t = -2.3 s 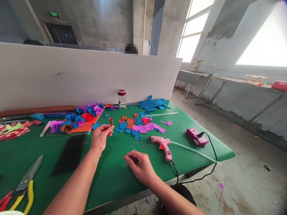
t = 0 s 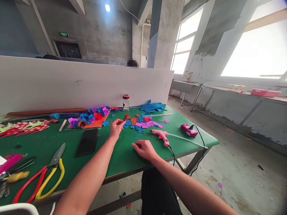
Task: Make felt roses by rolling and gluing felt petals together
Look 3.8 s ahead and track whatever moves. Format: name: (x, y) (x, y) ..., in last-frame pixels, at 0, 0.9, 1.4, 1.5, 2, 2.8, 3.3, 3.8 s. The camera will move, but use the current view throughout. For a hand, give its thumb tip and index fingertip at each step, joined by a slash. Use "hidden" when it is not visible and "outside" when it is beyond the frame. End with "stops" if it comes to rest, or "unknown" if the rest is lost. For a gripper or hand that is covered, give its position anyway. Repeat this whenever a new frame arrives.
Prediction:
left hand: (127, 122)/(124, 123) (129, 123)/(126, 124) (130, 123)/(127, 125) (129, 123)/(126, 125) (128, 122)/(126, 124) (129, 122)/(127, 125) (130, 119)/(128, 122) (134, 122)/(132, 121)
right hand: (133, 144)/(137, 151) (133, 142)/(139, 150) (132, 145)/(137, 150) (132, 146)/(136, 151) (133, 149)/(136, 152) (134, 115)/(134, 121) (131, 117)/(129, 118) (131, 119)/(132, 120)

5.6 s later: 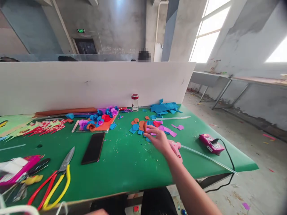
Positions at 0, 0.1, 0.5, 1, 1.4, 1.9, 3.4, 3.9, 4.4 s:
rolled orange-brown felt rosebud: (145, 127) (143, 122) (139, 121) (135, 123) (138, 124) (139, 126) (139, 126) stops
right hand: (145, 134)/(144, 135) (142, 127)/(142, 128) (138, 125)/(137, 125) (144, 123)/(143, 121) (137, 129)/(136, 129) (137, 130)/(139, 131) (138, 131)/(140, 133) stops

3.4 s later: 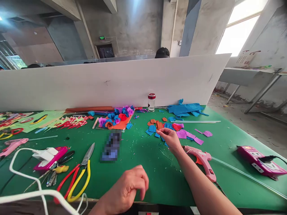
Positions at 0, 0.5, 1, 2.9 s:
left hand: (137, 185)/(140, 199) (98, 159)/(103, 162) (99, 151)/(105, 150) unknown

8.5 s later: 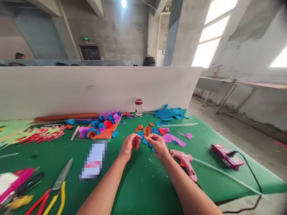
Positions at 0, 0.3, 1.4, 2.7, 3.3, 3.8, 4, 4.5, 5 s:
rolled orange-brown felt rosebud: (147, 132) (148, 131) (137, 128) (138, 127) (138, 128) (146, 131) (147, 132) (144, 132) (145, 130)
left hand: (138, 136)/(141, 139) (150, 144)/(149, 140) (143, 137)/(140, 139) (143, 138)/(140, 139) (142, 136)/(140, 138) (148, 139)/(146, 141) (149, 140)/(146, 141) (147, 139)/(145, 134) (147, 137)/(145, 133)
right hand: (146, 138)/(149, 139) (146, 137)/(150, 138) (149, 136)/(147, 135) (150, 135)/(148, 137) (146, 137)/(147, 138) (146, 136)/(146, 135) (146, 136)/(146, 136) (148, 135)/(147, 134) (201, 158)/(200, 164)

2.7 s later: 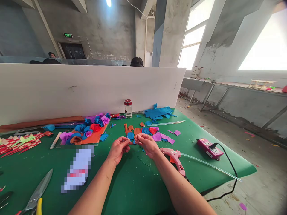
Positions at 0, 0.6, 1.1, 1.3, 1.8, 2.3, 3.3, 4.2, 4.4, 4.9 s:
rolled orange-brown felt rosebud: (126, 130) (126, 130) (134, 132) (135, 133) (133, 134) (133, 131) (131, 133) stops
pink hot glue gun: (174, 155) (174, 155) (174, 155) (174, 155) (174, 155) (174, 155) (174, 155) (166, 138) (156, 137) (149, 138)
left hand: (132, 140)/(129, 142) (131, 138)/(129, 141) (137, 141)/(135, 142) (137, 141)/(135, 143) (136, 140)/(133, 136) (136, 139)/(134, 135) (134, 140)/(133, 137) stops
right hand: (138, 136)/(136, 138) (134, 139)/(136, 140) (135, 137)/(134, 137) (134, 137)/(134, 138) (136, 137)/(136, 135) (186, 154)/(186, 159) (175, 158)/(181, 166) (166, 146)/(161, 145) (156, 147)/(154, 143) (150, 147)/(148, 141)

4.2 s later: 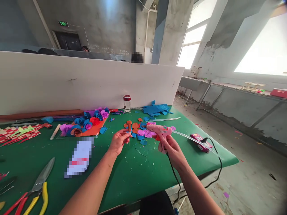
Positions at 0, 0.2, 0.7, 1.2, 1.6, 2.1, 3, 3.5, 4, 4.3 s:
pink hot glue gun: (162, 131) (153, 131) (147, 131) (146, 131) (146, 131) stops
right hand: (162, 137)/(158, 137) (153, 138)/(151, 135) (147, 139)/(146, 134) (146, 138)/(145, 132) (146, 138)/(145, 132) (146, 138)/(145, 133) (146, 140)/(145, 135) stops

